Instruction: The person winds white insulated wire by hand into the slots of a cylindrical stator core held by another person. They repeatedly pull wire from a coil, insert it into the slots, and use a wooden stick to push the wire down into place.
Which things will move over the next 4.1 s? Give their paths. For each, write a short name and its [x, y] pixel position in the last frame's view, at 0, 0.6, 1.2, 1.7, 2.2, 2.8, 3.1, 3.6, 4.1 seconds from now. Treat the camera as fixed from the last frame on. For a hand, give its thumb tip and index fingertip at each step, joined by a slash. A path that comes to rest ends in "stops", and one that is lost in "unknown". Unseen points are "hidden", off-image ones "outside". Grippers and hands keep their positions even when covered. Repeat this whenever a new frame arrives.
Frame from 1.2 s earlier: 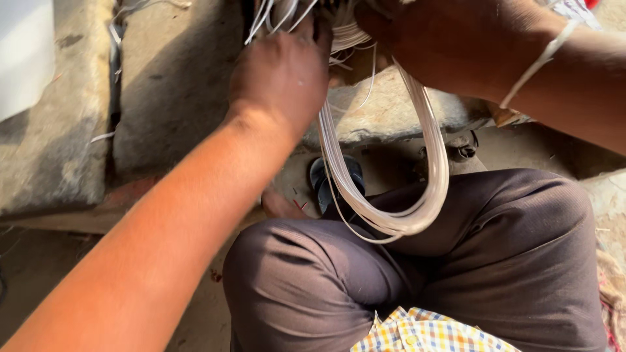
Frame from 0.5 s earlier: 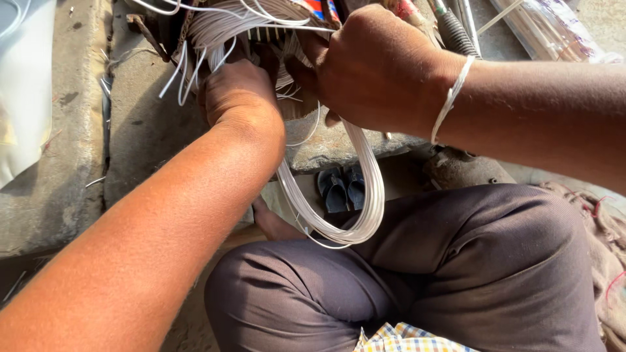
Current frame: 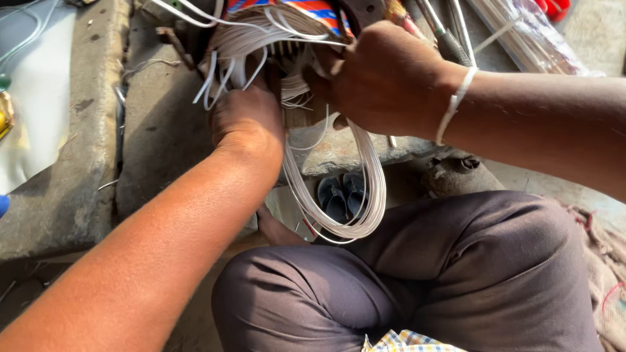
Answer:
white insulated wire coil: [333, 174] [382, 177] [412, 165] [433, 137] [388, 162] [393, 150] [396, 155] [363, 164] [325, 163]
left hand: [264, 128]/[252, 115] [288, 119]/[282, 108] [328, 76]/[319, 72] [348, 51]/[345, 55] [318, 93]/[295, 103] [321, 82]/[295, 87] [324, 80]/[305, 83] [293, 113]/[296, 113] outside
right hand: [350, 90]/[313, 64] [416, 80]/[367, 43] [359, 67]/[363, 46] [407, 57]/[401, 2] [388, 57]/[404, 50] [404, 53]/[412, 43] [396, 64]/[405, 57] [328, 104]/[334, 101] [266, 96]/[268, 93]

